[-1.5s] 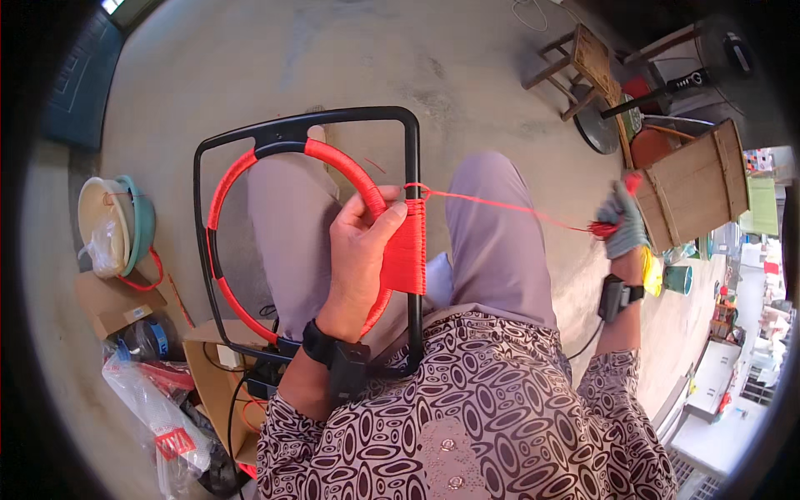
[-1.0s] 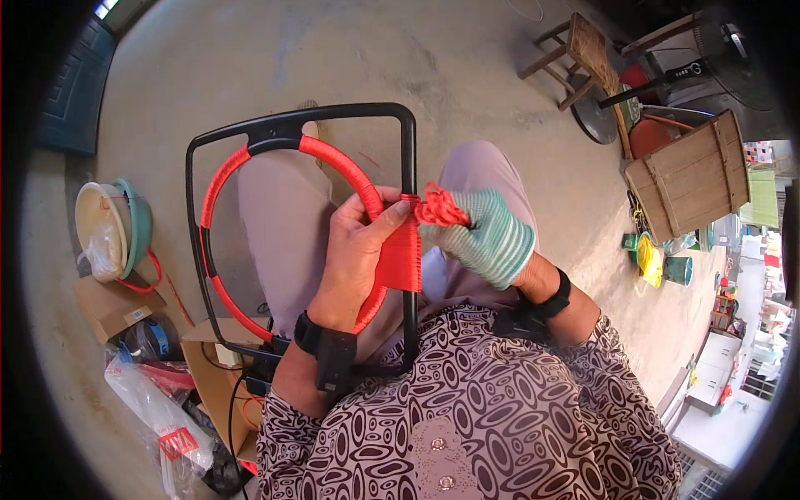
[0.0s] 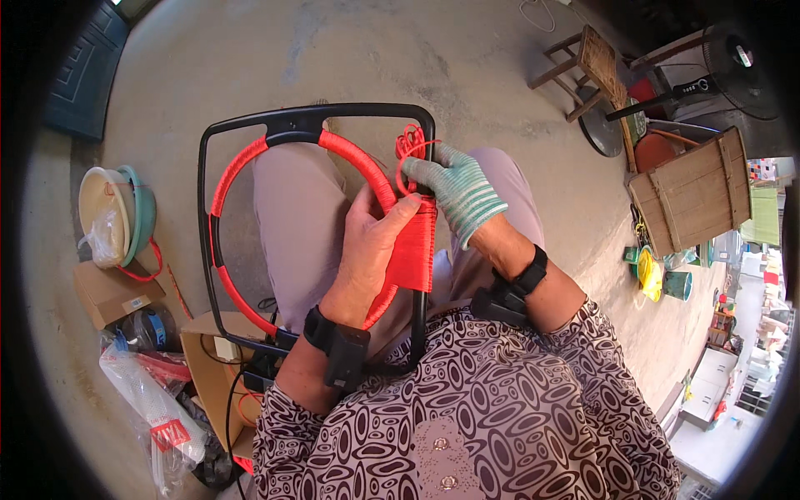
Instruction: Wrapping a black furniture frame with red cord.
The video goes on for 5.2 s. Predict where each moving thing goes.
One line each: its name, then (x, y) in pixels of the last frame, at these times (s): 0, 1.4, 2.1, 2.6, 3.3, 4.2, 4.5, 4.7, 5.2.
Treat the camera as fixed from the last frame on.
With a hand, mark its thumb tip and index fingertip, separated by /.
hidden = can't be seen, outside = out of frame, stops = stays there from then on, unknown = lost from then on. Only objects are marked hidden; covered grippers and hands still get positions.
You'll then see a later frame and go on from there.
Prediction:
black frame with red-wrapped ring: (320, 235) (322, 232) (318, 229) (317, 230) (319, 230) (338, 222) (362, 235) (383, 236) (456, 202)
bundle of red cord: (412, 156) (582, 170) (497, 196) (500, 189) (454, 200) (526, 250) (555, 263) (567, 277) (574, 283)
left hand: (416, 199)/(407, 179) (420, 203)/(421, 201) (418, 204)/(411, 187) (417, 200)/(418, 190) (419, 210)/(418, 216) (423, 205)/(417, 211) (413, 217)/(409, 230) (440, 245)/(435, 231) (480, 299)/(489, 229)
right hand: (405, 167)/(407, 160) (604, 144)/(588, 140) (486, 174)/(469, 192) (522, 145)/(506, 162) (435, 207)/(442, 226) (539, 222)/(515, 238) (560, 237)/(535, 242) (575, 257)/(554, 264) (567, 273)/(557, 276)

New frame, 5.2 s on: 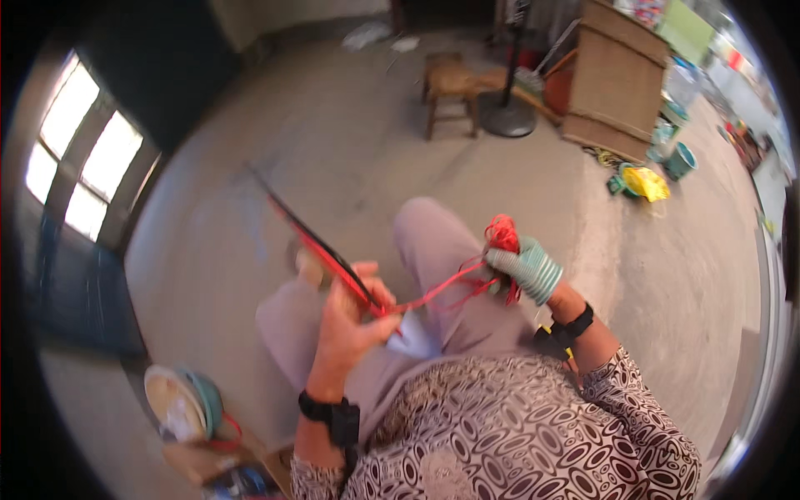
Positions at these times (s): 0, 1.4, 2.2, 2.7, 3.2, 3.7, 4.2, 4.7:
black frame with red-wrapped ring: (335, 265) (279, 311) (294, 311) (347, 332) (332, 348) (332, 339) (319, 363) (333, 370)
bundle of red cord: (504, 254) (440, 261) (474, 236) (495, 249) (482, 297) (489, 289) (496, 295) (471, 275)
left hand: (401, 316)/(376, 267) (229, 273)/(239, 222) (310, 300)/(303, 295) (409, 343)/(388, 317) (392, 388)/(367, 343) (378, 418)/(358, 367) (379, 387)/(360, 370) (378, 356)/(358, 335)
right hand: (485, 252)/(487, 260) (418, 283)/(420, 276) (455, 235)/(452, 227) (477, 243)/(475, 237) (467, 311)/(475, 296) (477, 301)/(484, 306) (502, 252)/(497, 269) (458, 267)/(460, 270)

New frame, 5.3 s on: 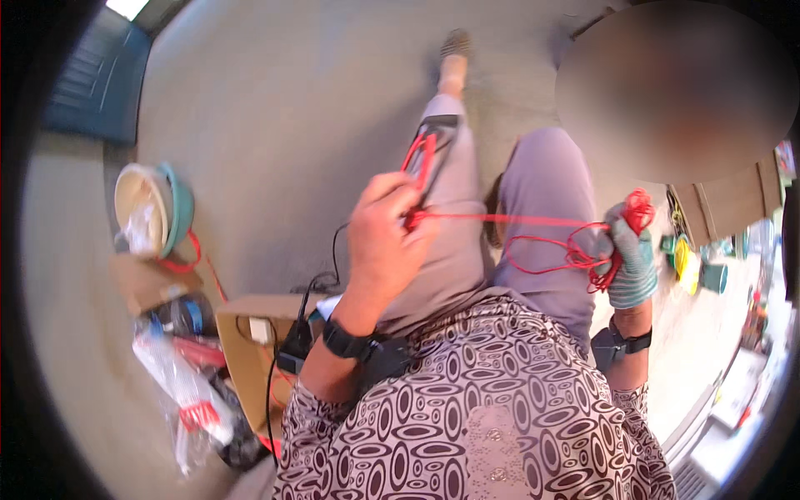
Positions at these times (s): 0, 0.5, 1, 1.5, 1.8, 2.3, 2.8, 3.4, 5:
black frame with red-wrapped ring: (425, 169) (423, 67) (473, 143) (481, 166) (487, 158) stops
bundle of red cord: (621, 235) (660, 240) (623, 227) (635, 214) (640, 209) (591, 159) (452, 192) (452, 197) (407, 185)
left hand: (426, 212)/(416, 201) (440, 141)/(434, 131) (490, 187)/(480, 186) (499, 203)/(496, 185) (502, 196)/(501, 171) (444, 178)/(457, 174) (456, 174)/(471, 180) (449, 184)/(461, 185) (414, 185)/(415, 173)
right hand: (615, 222)/(610, 218) (644, 224)/(635, 218) (609, 215)/(604, 216) (623, 198)/(619, 203) (630, 188)/(627, 195) (594, 162)/(598, 149) outside (475, 30)/(475, 32) (488, 95)/(476, 100)

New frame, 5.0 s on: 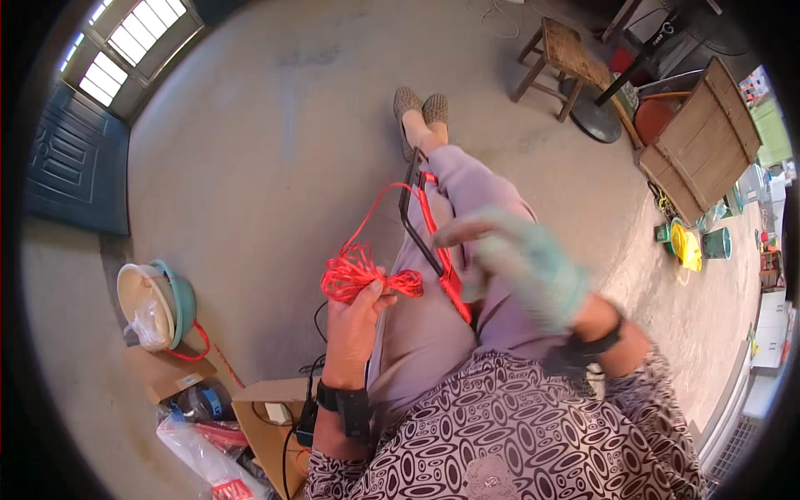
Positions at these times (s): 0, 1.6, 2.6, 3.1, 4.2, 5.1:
bundle of red cord: (369, 280) (541, 322) (458, 278) (481, 277) (394, 286) (422, 272)
left hand: (375, 280)/(375, 265) (402, 261)/(396, 240) (390, 313)/(396, 312) (398, 355)/(401, 366) (372, 251)/(377, 265) (445, 289)/(424, 273)
right hand: (419, 179)/(413, 182) (533, 334)/(513, 328) (445, 288)/(439, 263) (455, 269)/(460, 260) (484, 248)/(484, 209) (487, 357)/(478, 347)

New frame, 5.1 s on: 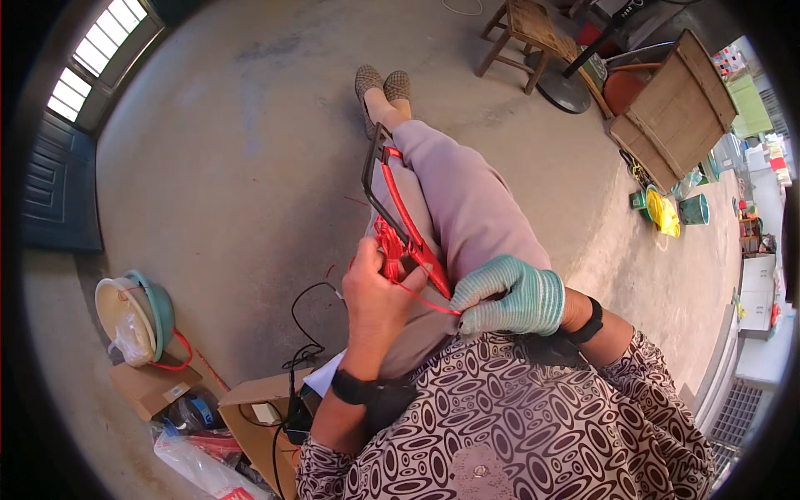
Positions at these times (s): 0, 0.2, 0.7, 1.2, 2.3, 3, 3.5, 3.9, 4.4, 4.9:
bundle of red cord: (390, 250) (392, 249) (371, 257) (466, 232) (474, 249) (391, 230) (295, 423) (383, 260) (358, 252) (448, 249)
left hand: (415, 266)/(392, 251) (425, 259)/(400, 247) (376, 254)/(367, 239) (364, 253)/(371, 254) (390, 335)/(395, 340) (392, 238)/(394, 223) (310, 440)/(312, 426) (418, 265)/(391, 242) (360, 250)/(354, 237) (368, 271)/(373, 263)
right hand: (464, 332)/(454, 323) (458, 338)/(454, 340) (491, 236)/(468, 205) (488, 241)/(487, 222) (459, 199)/(443, 220) (414, 209)/(404, 190) (399, 320)/(369, 303) (454, 312)/(446, 307) (435, 233)/(415, 213) (466, 267)/(469, 253)

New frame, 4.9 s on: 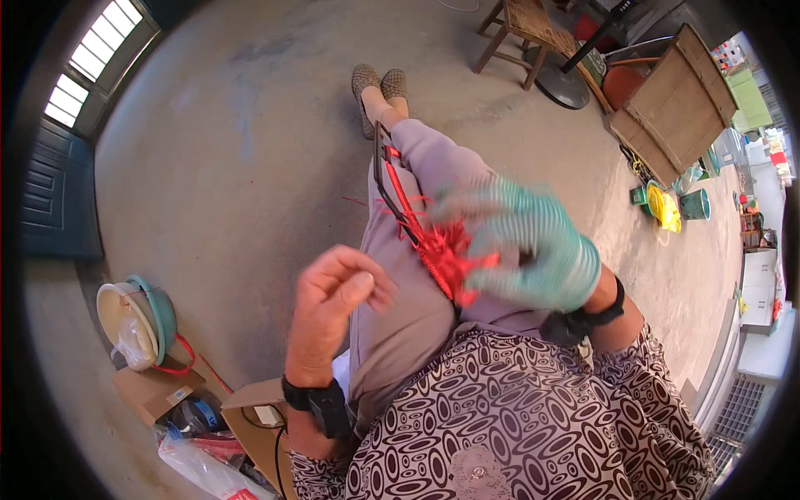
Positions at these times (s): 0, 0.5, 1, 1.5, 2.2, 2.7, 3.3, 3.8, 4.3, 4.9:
bundle of red cord: (448, 252) (543, 224) (463, 275) (461, 283) (576, 212) (619, 191) (393, 233) (258, 438) (330, 275) (375, 251)
left hand: (367, 275)/(372, 267) (368, 257)/(386, 275) (374, 274)/(395, 283) (388, 314)/(397, 316) (380, 309)/(383, 311) (359, 312)/(365, 297) (384, 235)/(388, 222) (223, 462)/(235, 436) (348, 265)/(340, 248) (410, 253)/(378, 242)
right hand: (466, 271)/(469, 256) (586, 146)/(552, 153) (434, 248)/(427, 247) (461, 216)/(437, 241) (603, 171)/(583, 176) (639, 152)/(628, 154) (405, 208)/(405, 181) (396, 264)/(376, 206) (484, 340)/(467, 340) (554, 385)/(524, 389)

